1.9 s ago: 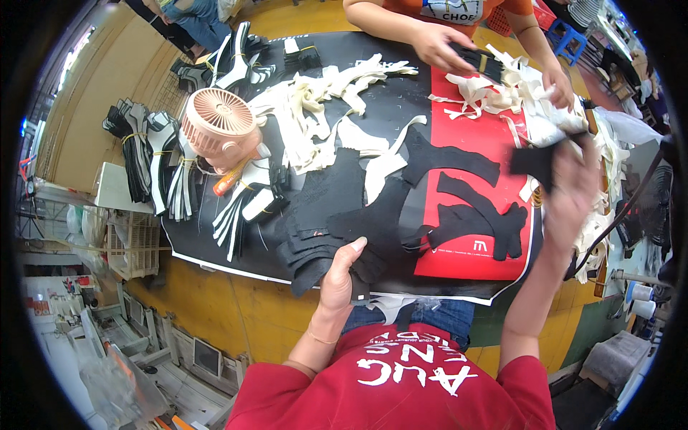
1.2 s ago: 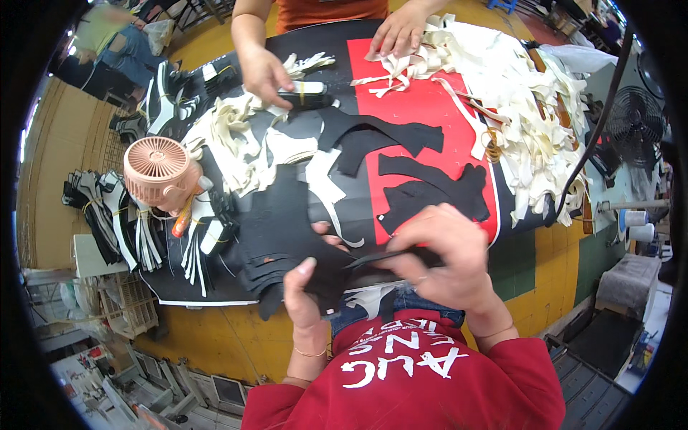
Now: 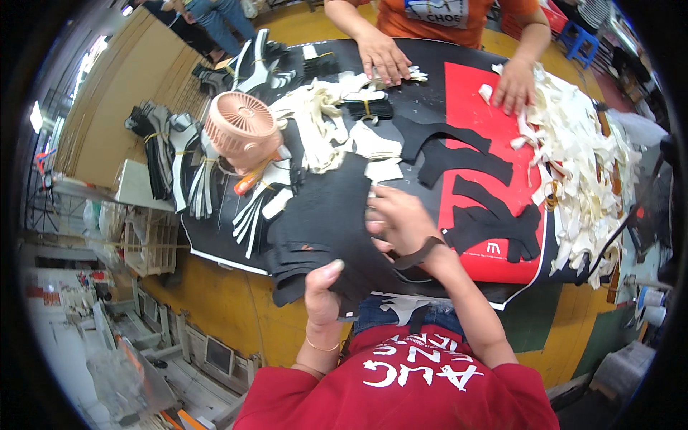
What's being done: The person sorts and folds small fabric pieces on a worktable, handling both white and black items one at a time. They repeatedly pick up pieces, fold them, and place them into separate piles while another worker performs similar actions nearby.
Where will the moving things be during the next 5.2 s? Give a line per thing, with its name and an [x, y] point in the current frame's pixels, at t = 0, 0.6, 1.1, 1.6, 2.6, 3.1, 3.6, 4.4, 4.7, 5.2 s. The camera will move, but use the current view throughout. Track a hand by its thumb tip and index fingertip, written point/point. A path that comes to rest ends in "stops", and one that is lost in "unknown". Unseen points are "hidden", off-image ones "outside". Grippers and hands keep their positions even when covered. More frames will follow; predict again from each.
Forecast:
stack of black fabric pieces: [326, 231] [390, 246] [391, 241] [407, 242] [314, 222] [338, 214] [342, 213] [339, 216] [352, 216] [372, 218]
black fabric piece: hidden hidden [435, 243] [437, 284] [459, 160] [479, 169] [545, 283] [511, 214] [460, 161] [455, 162]
left hand: [327, 268]/[362, 225] [409, 279]/[415, 261] [394, 261]/[413, 257] [410, 251]/[431, 233] [307, 226]/[324, 217] [328, 223]/[349, 219] [333, 229]/[351, 225] [337, 225]/[359, 224] [355, 227]/[381, 226] [380, 228]/[397, 221]
right hand: [379, 219]/[375, 199] [424, 267]/[439, 231] [445, 272]/[449, 260] [457, 265]/[453, 246] [490, 150]/[497, 159] [507, 165]/[496, 152] [541, 293]/[541, 258] [536, 194]/[530, 183] [464, 131]/[462, 118] [419, 240]/[426, 235]

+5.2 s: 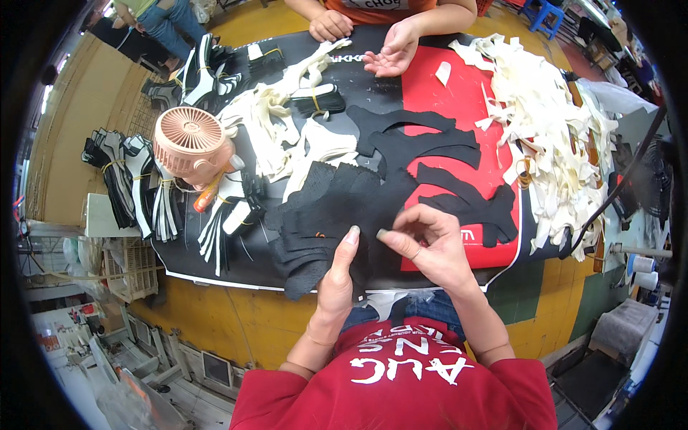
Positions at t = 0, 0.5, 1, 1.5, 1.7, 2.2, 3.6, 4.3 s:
stack of black fabric pieces: [333, 220] [334, 200] [312, 212] [318, 209] [334, 209] [363, 218] [335, 210] [295, 211]
black fabric piece: hidden [494, 200] [525, 224] [474, 213] [474, 213] [474, 213] hidden hidden
black fabric piece: hidden hidden hidden hidden hidden hidden [462, 239] [439, 162]
left hand: [342, 231]/[361, 220] [298, 209]/[345, 178] [280, 221]/[315, 189] [287, 226]/[325, 193] [301, 228]/[343, 197] [376, 236]/[392, 224] [342, 218]/[359, 206] [302, 238]/[329, 215]
right hand: [384, 240]/[391, 232] [487, 219]/[487, 200] [512, 232]/[517, 219] [487, 225]/[472, 217] [456, 239]/[437, 234] [416, 247]/[427, 218] [473, 207]/[466, 198] [463, 181]/[461, 166]

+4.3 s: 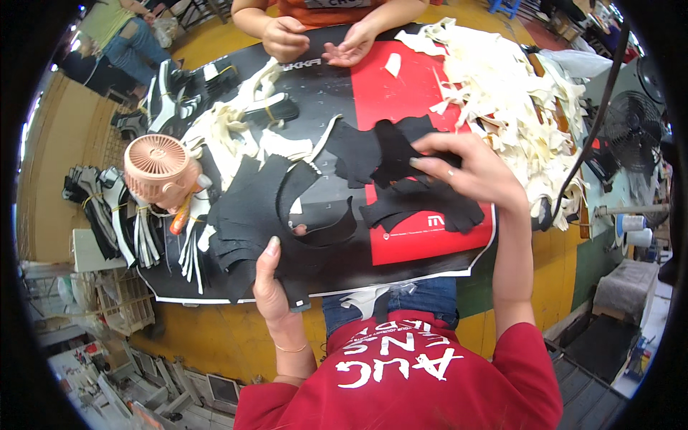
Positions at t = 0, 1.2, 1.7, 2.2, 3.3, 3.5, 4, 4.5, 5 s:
stack of black fabric pieces: [258, 220] [247, 219] [252, 216] [296, 216] [317, 219] [306, 212] [294, 224] [316, 218] [270, 214]
black fabric piece: [396, 153] [380, 141] [380, 141] [380, 141] hidden hidden hidden hidden hidden
black fabric piece: hidden [459, 196] [423, 195] [423, 195] [423, 195] [423, 195] [423, 195] hidden hidden
black fabric piece: hidden hidden hidden hidden [360, 282] [445, 256] [353, 127] [365, 123] [365, 123]
black fabric piece: hidden hidden hidden hidden hidden hidden hidden [385, 178] [492, 196]
left hand: [267, 245]/[291, 220] [254, 225]/[271, 211] [258, 233]/[273, 213] [306, 243]/[332, 228] [315, 248]/[336, 229] [289, 244]/[303, 211] [303, 250]/[321, 221] [337, 240]/[353, 208] [295, 246]/[298, 201]
right hand: [420, 167]/[418, 152] [479, 193]/[479, 194] [463, 203]/[447, 198] [426, 231]/[422, 219] [366, 265]/[373, 258] [434, 245]/[441, 229] [375, 136]/[378, 128] [386, 206]/[395, 204] [489, 198]/[470, 177]

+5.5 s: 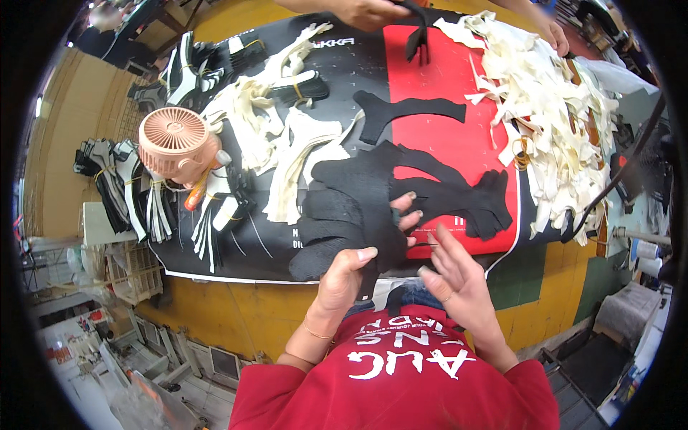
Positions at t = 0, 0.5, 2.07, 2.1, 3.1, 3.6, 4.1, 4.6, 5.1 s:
stack of black fabric pieces: [349, 215] [351, 225] [328, 209] [330, 207] [311, 203] [343, 210] [328, 218] [338, 223] [360, 224]
black fabric piece: hidden hidden [485, 185] [482, 186] [439, 202] [439, 202] [439, 202] [439, 202] hidden
black fabric piece: hidden hidden hidden hidden [510, 120] [392, 105] [392, 105] hidden hidden
black fabric piece: hidden hidden hidden hidden hidden hidden [473, 166] [384, 103] [398, 108]
left hand: [370, 251]/[395, 196] [371, 233]/[398, 218] [301, 212]/[347, 184] [310, 214]/[359, 186] [311, 212]/[351, 193] [340, 224]/[377, 195] [325, 220]/[345, 184] [343, 233]/[383, 196] [373, 245]/[393, 225]
right hand: [429, 270]/[436, 231] [389, 231]/[411, 208] [526, 211]/[542, 191] [518, 211]/[535, 192] [510, 77]/[498, 58] [368, 145]/[369, 129] [509, 170]/[514, 156] [377, 87]/[378, 65] [384, 223]/[370, 191]

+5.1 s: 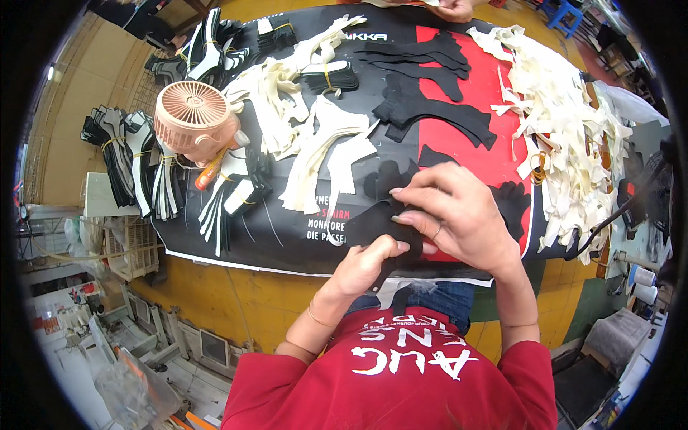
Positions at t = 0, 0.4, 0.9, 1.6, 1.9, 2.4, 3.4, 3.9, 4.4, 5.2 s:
stack of black fabric pieces: [382, 220] [379, 223] [400, 227] [391, 232] [307, 206] [405, 229] [409, 230] [415, 245] [358, 235] [345, 192]
black fabric piece: hidden hidden [416, 218] [491, 197] hidden hidden hidden hidden hidden hidden
black fabric piece: hidden hidden hidden [458, 292] [491, 208] [487, 204] [487, 204] [487, 204] hidden hidden
black fabric piece: hidden hidden hidden hidden hidden hidden hidden [428, 236] [495, 254] hidden
left hand: [391, 242]/[411, 225] [376, 243]/[389, 241] [393, 251]/[419, 253] [368, 249]/[403, 211] [268, 208]/[313, 170] [398, 254]/[419, 198] [429, 259]/[422, 214] [416, 243]/[436, 201] [306, 192]/[339, 166] [382, 172]/[371, 170]
right hand: [406, 222]/[398, 188] [417, 232]/[404, 201] [425, 202]/[429, 189] [450, 284]/[457, 272] [522, 213]/[552, 203] [411, 245]/[428, 208] [414, 246]/[431, 243] [424, 237]/[426, 241] [547, 237]/[522, 244] [458, 204]/[456, 188]

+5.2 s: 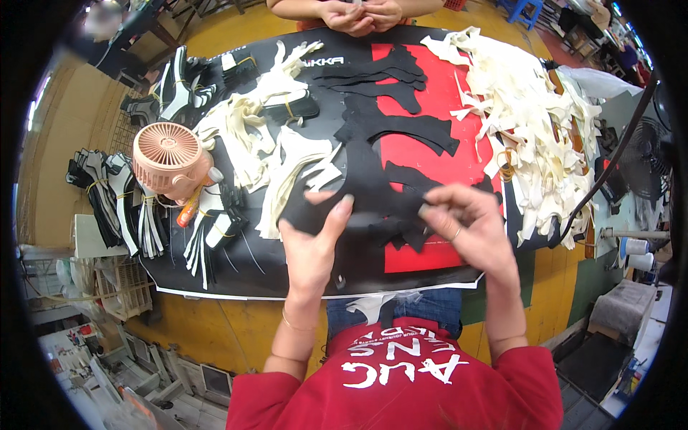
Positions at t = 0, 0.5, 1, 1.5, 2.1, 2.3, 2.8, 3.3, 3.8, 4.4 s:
stack of black fabric pieces: [314, 217] [325, 206] [378, 213] [382, 247] [344, 251] [350, 249] [358, 264] [363, 273] [493, 259] [379, 132]
black fabric piece: [374, 193] [384, 127] [384, 127] [384, 127] [384, 127] [384, 127] [384, 127] [384, 127] [384, 127] hidden
black fabric piece: hidden hidden hidden [405, 231] [451, 203] [442, 206] stops
left hand: [346, 193]/[336, 193] [266, 174]/[320, 138] [389, 251]/[405, 209] [386, 263]/[397, 250] [292, 213]/[314, 187] [291, 212]/[310, 183] [297, 228]/[303, 202] [359, 239]/[385, 219] [413, 266]/[435, 255] [480, 356]/[516, 307]
right hand: [423, 214]/[420, 199] [401, 155]/[407, 133] [407, 215]/[414, 182] [412, 263]/[420, 240] [481, 208]/[504, 190] [393, 281]/[406, 227] [383, 282]/[382, 240] [367, 309]/[358, 275] [470, 239]/[468, 232] [419, 199]/[429, 165]

